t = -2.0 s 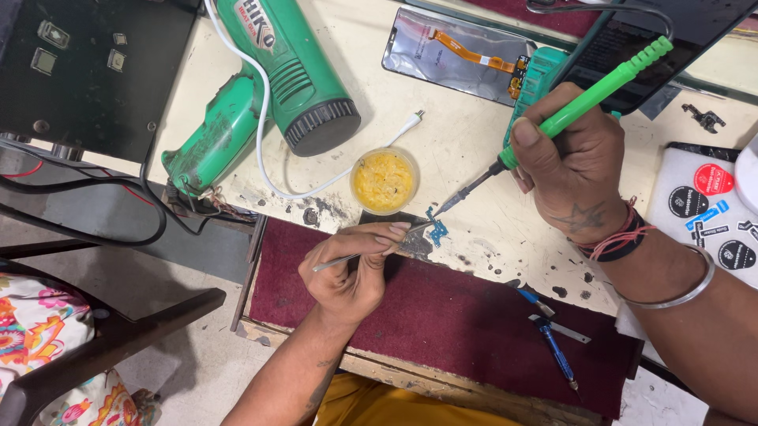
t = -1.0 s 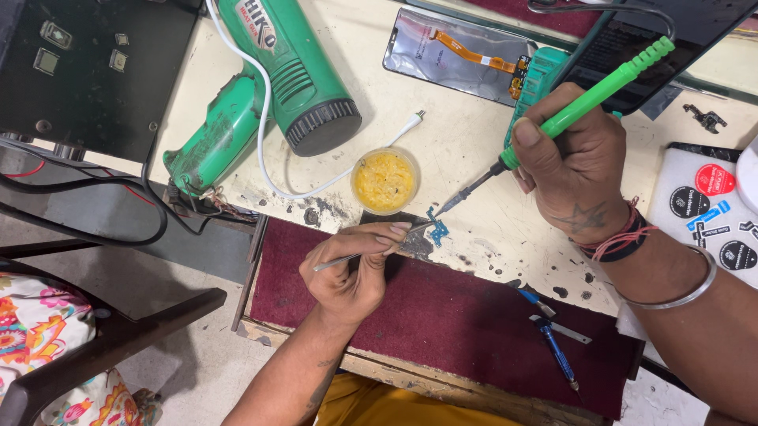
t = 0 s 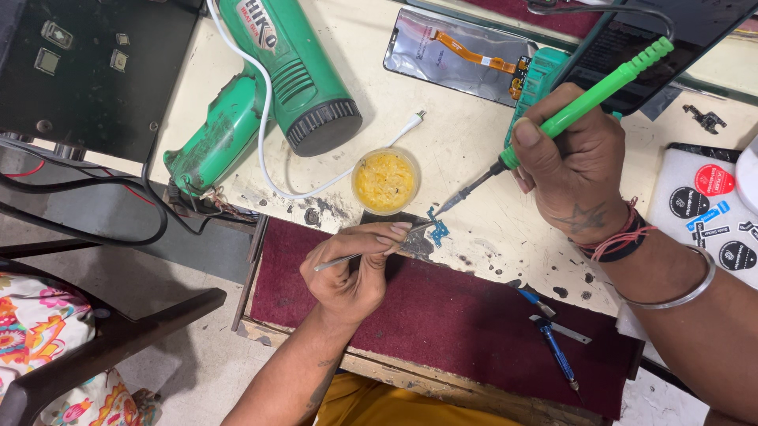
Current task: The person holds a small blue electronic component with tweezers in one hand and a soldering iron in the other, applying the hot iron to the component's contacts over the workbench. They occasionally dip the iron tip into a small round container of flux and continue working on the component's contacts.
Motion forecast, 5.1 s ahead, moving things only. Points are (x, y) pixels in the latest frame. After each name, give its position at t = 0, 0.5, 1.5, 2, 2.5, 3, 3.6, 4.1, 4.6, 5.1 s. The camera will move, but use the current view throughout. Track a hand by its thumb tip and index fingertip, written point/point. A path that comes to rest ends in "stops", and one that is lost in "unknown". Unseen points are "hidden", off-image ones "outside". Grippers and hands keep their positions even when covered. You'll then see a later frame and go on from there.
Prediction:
green soldering iron: (558, 123) (560, 121) (599, 138) (602, 157) (590, 161) (594, 152) (591, 133) (654, 161) (642, 156) (633, 148)
metal tweezers: (373, 246) (374, 245) (391, 259) (385, 274) (379, 279) (385, 267) (395, 248) (450, 271) (427, 271) (420, 266)
small blue circuit board: (437, 228) (439, 227) (453, 237) (453, 247) (441, 241) (447, 230) (455, 212) (516, 237) (490, 235) (483, 228)
left hand: (390, 240)/(384, 242) (391, 238)/(387, 240) (407, 252)/(400, 251) (404, 274)/(402, 272) (395, 274)/(391, 270) (401, 259)/(394, 261) (406, 241)/(402, 241) (465, 262)/(458, 263) (443, 263)/(435, 264) (436, 258)/(428, 257)
right hand: (524, 128)/(527, 143) (527, 125)/(531, 142) (568, 138)/(568, 160) (570, 158)/(569, 178) (558, 160)/(559, 178) (560, 155)/(560, 173) (556, 139)/(556, 149) (615, 163)/(616, 172) (603, 162)/(601, 174) (597, 153)/(593, 168)

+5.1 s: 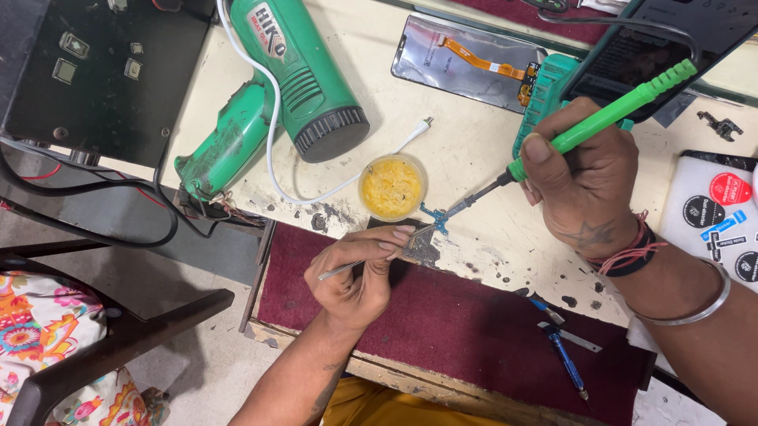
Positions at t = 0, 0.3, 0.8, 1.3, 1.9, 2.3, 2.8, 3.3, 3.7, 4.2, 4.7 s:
green soldering iron: (570, 140) (570, 135) (569, 154) (576, 156) (576, 162) (572, 166) (573, 170) (575, 174) stops
metal tweezers: (377, 254) (376, 251) (378, 265) (382, 267) (384, 272) (381, 275) (381, 279) (383, 281) stops
small blue circuit board: (437, 218) (438, 215) (438, 229) (443, 231) (444, 236) (441, 239) (442, 243) (445, 246) stops
left hand: (392, 247)/(386, 246) (392, 243)/(386, 245) (393, 255)/(387, 257) (398, 261)/(392, 260) (399, 265)/(392, 264) (394, 269)/(388, 267) (395, 273)/(389, 272) (399, 273)/(393, 274) stops
right hand: (535, 144)/(538, 160) (535, 141)/(538, 158) (535, 159)/(536, 169) (539, 160)/(542, 175) (539, 167)/(540, 176) (537, 171)/(539, 182) (538, 175)/(539, 188) (541, 178)/(543, 185) stops

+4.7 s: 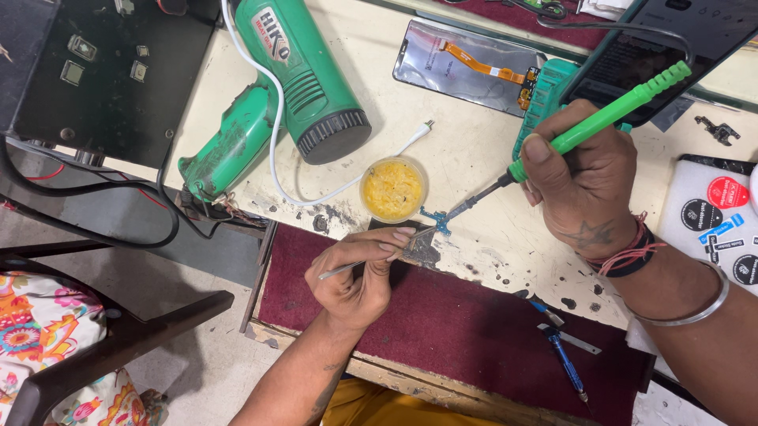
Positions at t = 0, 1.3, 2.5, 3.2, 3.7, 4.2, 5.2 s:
green soldering iron: (567, 141) (569, 128) (568, 118) (565, 121) (564, 121) (579, 117) (580, 123)
metal tweezers: (378, 254) (379, 244) (378, 238) (377, 237) (377, 237) (360, 239) (375, 249)
small blue circuit board: (438, 219) (440, 208) (438, 202) (437, 201) (437, 202) (436, 204) (439, 208)
left hand: (392, 248)/(386, 247) (394, 236)/(388, 238) (392, 232)/(386, 233) (392, 230)/(386, 231) (392, 230)/(386, 231) (385, 228)/(377, 228) (390, 242)/(384, 242)
right hand: (534, 145)/(536, 156) (536, 131)/(539, 144) (532, 125)/(536, 142) (532, 122)/(534, 136) (530, 125)/(534, 142) (544, 116)/(547, 140) (544, 121)/(546, 143)

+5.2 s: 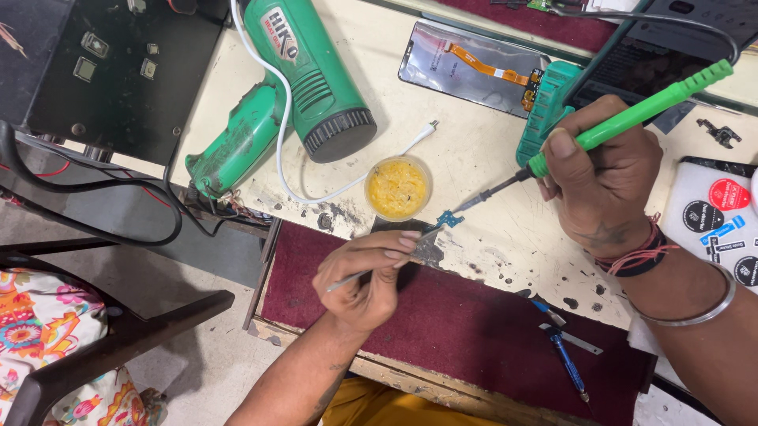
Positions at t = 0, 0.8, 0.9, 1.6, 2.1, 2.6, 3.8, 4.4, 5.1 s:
green soldering iron: (591, 138) (585, 136) (586, 136) (589, 137) (588, 137) (584, 143) (571, 146) stops
small blue circuit board: (448, 220) (445, 216) (445, 216) (441, 207) stops
right hand: (556, 137)/(557, 157) (547, 136)/(549, 156) (550, 135)/(552, 155) (550, 135)/(552, 153) (548, 137)/(551, 155) (546, 144)/(548, 162) (538, 147)/(538, 164) stops

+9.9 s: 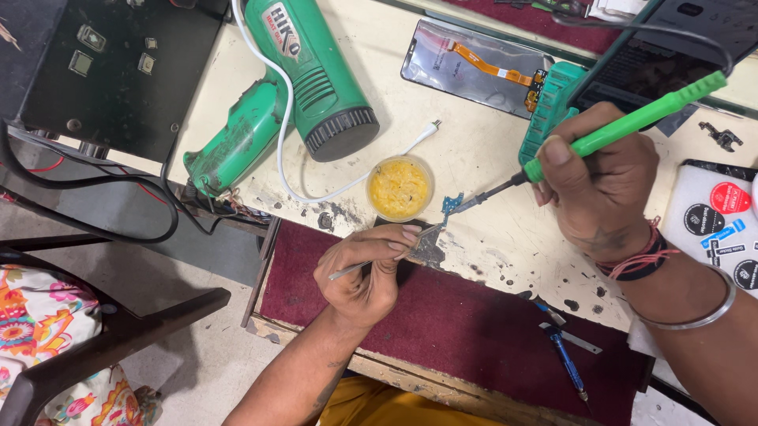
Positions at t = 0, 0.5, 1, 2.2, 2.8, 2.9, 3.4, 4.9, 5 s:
green soldering iron: (587, 144) (579, 146) (580, 145) (579, 143) (599, 135) (603, 131) (590, 139) (568, 129) (569, 128)
metal tweezers: (385, 254) (385, 254) (385, 254) (383, 255) (385, 250) (387, 247) (378, 255) (342, 231) (343, 237)
left hand: (401, 244)/(394, 246) (400, 244)/(393, 246) (400, 245)/(393, 246) (400, 246)/(393, 246) (399, 241)/(394, 241) (399, 238)/(395, 240) (389, 243)/(383, 246) (358, 217)/(344, 221) (360, 222)/(346, 226)
right hand: (551, 146)/(549, 165) (546, 147)/(545, 165) (547, 144)/(546, 163) (546, 145)/(544, 164) (579, 133)/(571, 152) (587, 127)/(575, 145) (595, 142)/(569, 146) (552, 134)/(536, 139) (554, 134)/(537, 139)

